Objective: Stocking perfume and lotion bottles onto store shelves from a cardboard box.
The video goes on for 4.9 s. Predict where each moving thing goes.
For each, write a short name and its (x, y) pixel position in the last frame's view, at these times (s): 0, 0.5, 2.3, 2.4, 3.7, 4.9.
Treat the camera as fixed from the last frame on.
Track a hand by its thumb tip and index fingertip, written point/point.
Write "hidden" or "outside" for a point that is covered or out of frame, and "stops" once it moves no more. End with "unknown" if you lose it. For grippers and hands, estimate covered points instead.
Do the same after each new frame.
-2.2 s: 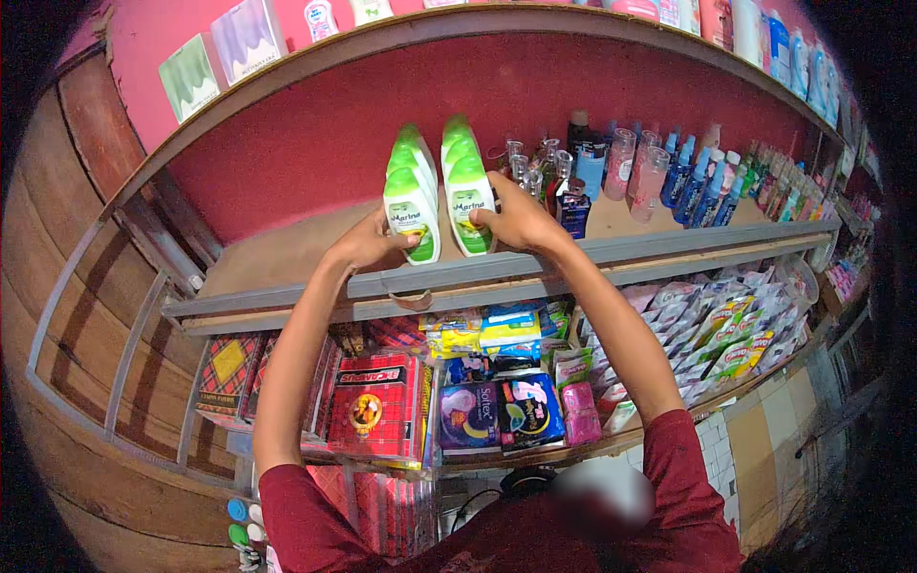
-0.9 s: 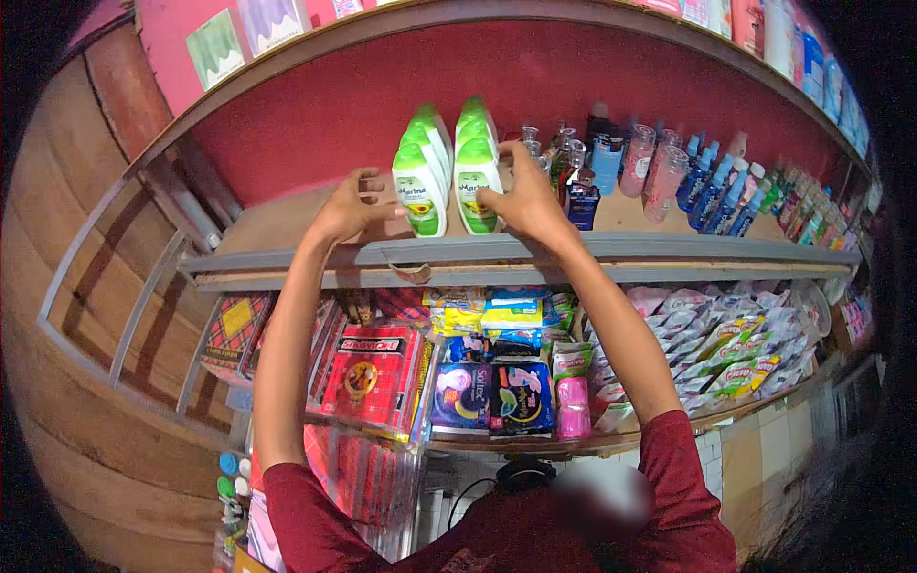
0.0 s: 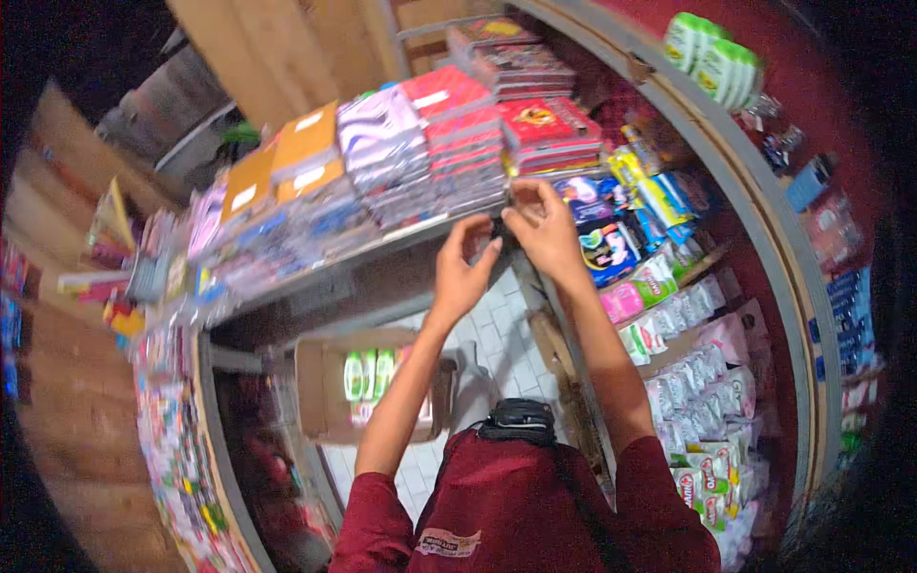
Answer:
green and white Marina lotion bottle: hidden (359, 379) (378, 371) (377, 370) (393, 364) outside
green and white Marina lotion bottle: hidden (374, 374) (396, 370) (397, 370) (456, 374) (666, 33)
left hand: (499, 244)/(487, 218) (389, 398)/(382, 387) (388, 387)/(380, 382) (385, 386)/(379, 382) (380, 352)/(402, 356) (615, 0)/outside
right hand: (509, 213)/(516, 187) (406, 363)/(406, 351) (397, 376)/(403, 357) (396, 378)/(404, 359) (455, 363)/(450, 359) (668, 47)/(678, 45)

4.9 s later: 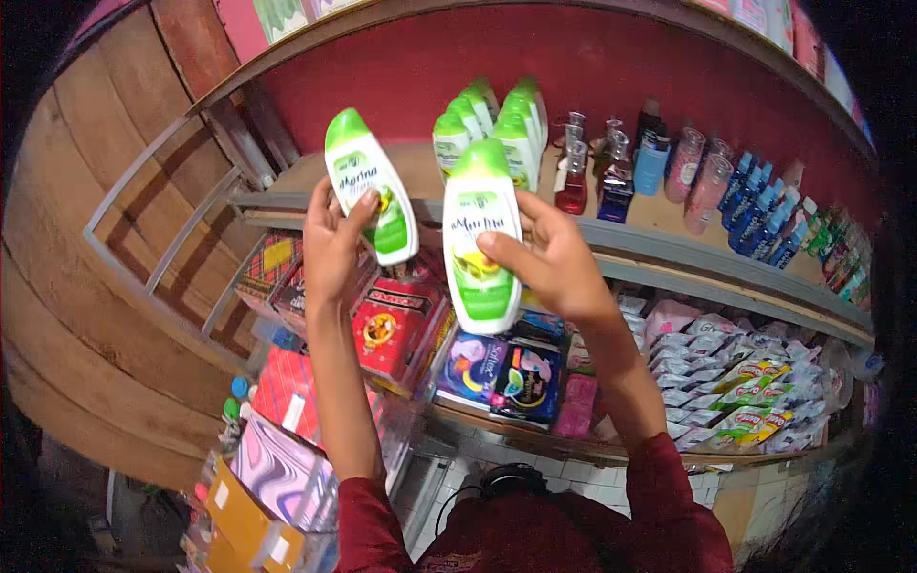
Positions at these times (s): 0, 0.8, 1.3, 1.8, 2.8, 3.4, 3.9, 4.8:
green and white Marina lotion bottle: (370, 188) (383, 106) (406, 116) (420, 119) (420, 118) (419, 118) (409, 118) (409, 118)
green and white Marina lotion bottle: (481, 238) (409, 90) (451, 102) (457, 114) (470, 119) (460, 118) (451, 117) (445, 97)
left hand: (372, 196)/(356, 173) (391, 104)/(388, 98) (410, 125)/(404, 110) (420, 128)/(410, 120) (426, 116)/(426, 103) (424, 111)/(416, 96) (412, 114)/(400, 85) (311, 310)/(283, 283)
right hand: (486, 239)/(482, 204) (404, 91)/(422, 79) (442, 96)/(447, 88) (451, 108)/(458, 96) (469, 103)/(482, 96) (456, 97)/(472, 92) (451, 91)/(460, 90) (317, 314)/(310, 306)

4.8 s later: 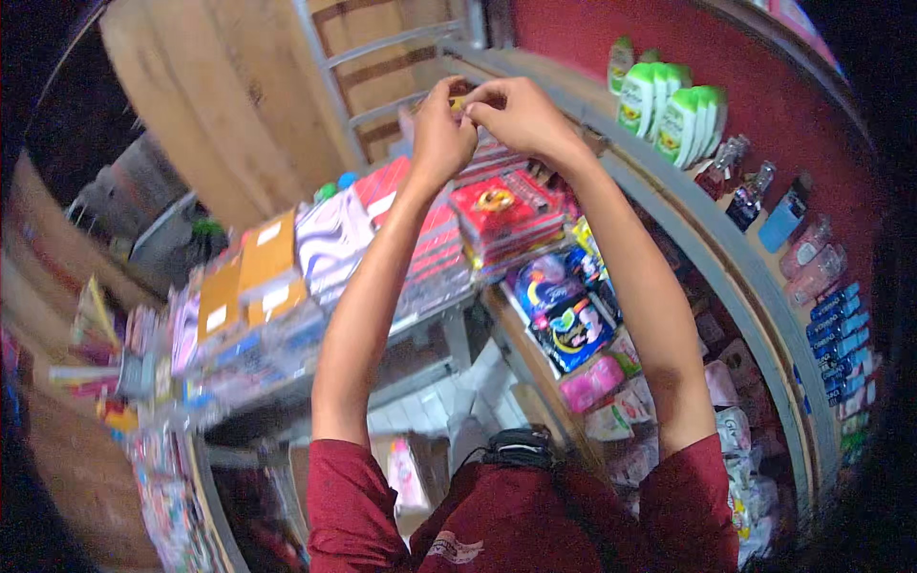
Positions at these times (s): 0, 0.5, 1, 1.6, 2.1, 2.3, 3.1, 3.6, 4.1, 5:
green and white Marina lotion bottle: hidden (347, 465) (347, 465) (347, 465) (362, 461) (363, 461) (337, 478) (431, 424) (536, 205) (594, 50)
pink and white lotion bottle: hidden hidden (365, 483) (365, 483) (383, 477) (381, 474) (370, 479) (467, 432) (564, 345) (588, 36)
left hand: (468, 113)/(461, 85) (357, 407)/(350, 399) (345, 489)/(340, 489) (366, 468)/(355, 455) (372, 468)/(361, 458) (374, 471)/(365, 464) (357, 481)/(358, 474) (430, 417)/(438, 413) (521, 211)/(522, 208) (599, 59)/(600, 54)
right hand: (474, 111)/(471, 109) (385, 413)/(383, 410) (380, 486)/(381, 485) (401, 501)/(399, 493) (383, 488)/(391, 481) (374, 480)/(384, 472) (371, 475)/(375, 473) (467, 431)/(457, 421) (565, 347)/(554, 328) (593, 41)/(615, 35)

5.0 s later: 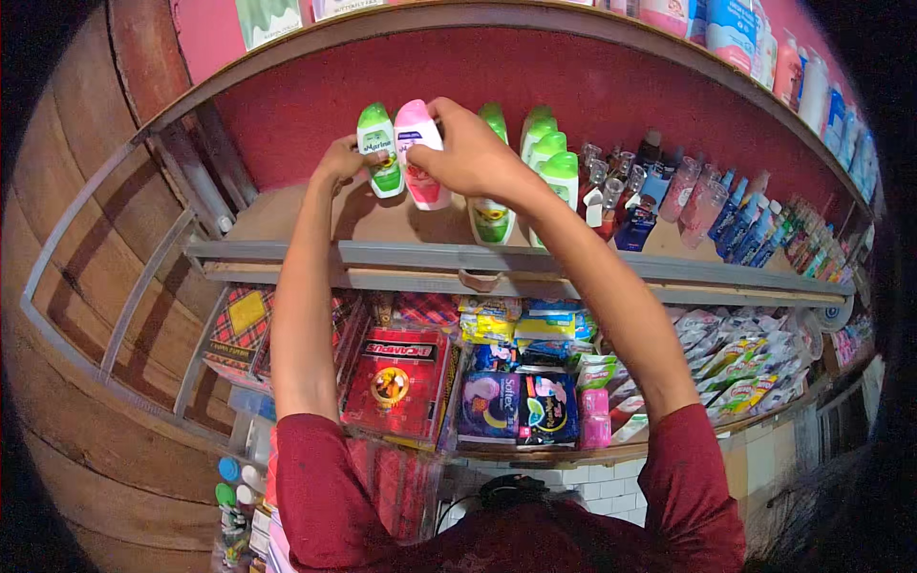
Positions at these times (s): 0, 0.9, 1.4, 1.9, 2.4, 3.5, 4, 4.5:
pink and white lotion bottle: (421, 155) (438, 168) (444, 173) (443, 174) (442, 180) hidden hidden hidden
left hand: (386, 157)/(378, 147) (402, 168)/(402, 154) (401, 180)/(404, 162) (401, 181)/(404, 163) (370, 183)/(360, 152) (494, 532)/(475, 533) outside outside
right hand: (418, 154)/(430, 126) (434, 150)/(435, 136) (437, 151)/(439, 139) (441, 159)/(441, 140) (415, 144)/(415, 128) (517, 528)/(518, 527) outside outside

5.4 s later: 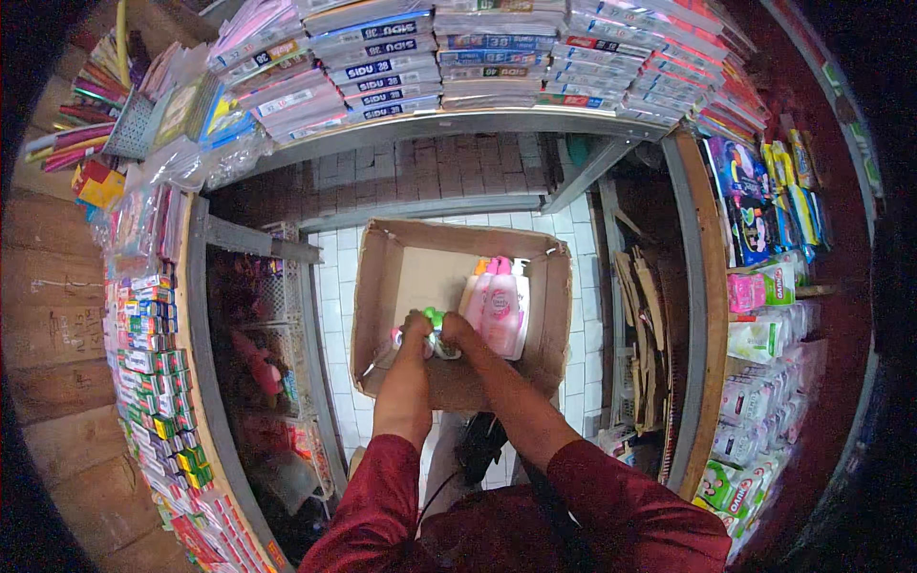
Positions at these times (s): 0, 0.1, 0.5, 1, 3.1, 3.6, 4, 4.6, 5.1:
small green and white lotion bottle: (428, 322) (431, 324) (426, 320) (510, 282) hidden hidden hidden hidden hidden
small green and white lotion bottle: (446, 338) (446, 336) (453, 324) (555, 276) hidden hidden hidden hidden hidden
left hand: (429, 323)/(419, 326) (430, 322)/(420, 323) (430, 312)/(418, 306) (495, 265)/(486, 260) unknown
right hand: (443, 334)/(446, 331) (444, 334)/(445, 329) (448, 316)/(455, 299) (553, 262)/(538, 254) unknown

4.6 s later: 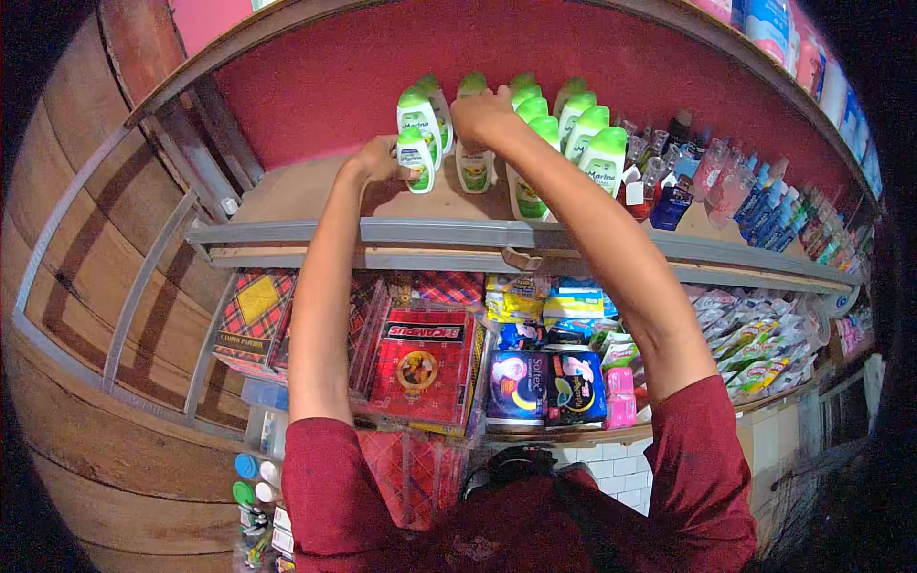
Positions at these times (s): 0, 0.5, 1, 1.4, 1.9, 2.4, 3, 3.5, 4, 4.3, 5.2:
small pink and white lotion bottle: outside outside outside outside outside outside outside outside outside outside (588, 522)
small green and white lotion bottle: outside outside outside outside outside outside outside outside outside outside (625, 492)
left hand: (419, 175)/(424, 152) (415, 179)/(417, 154) (394, 176)/(367, 142) (442, 179)/(415, 178) (539, 449)/(528, 438) outside/(564, 565) outside outside outside outside (572, 537)/(577, 509)
right hand: (464, 130)/(460, 116) (459, 118)/(457, 111) (415, 140)/(422, 142) (518, 222)/(536, 232) (559, 453)/(568, 450) (577, 561)/(579, 557) outside outside outside/(550, 572) outside (593, 475)/(584, 494)

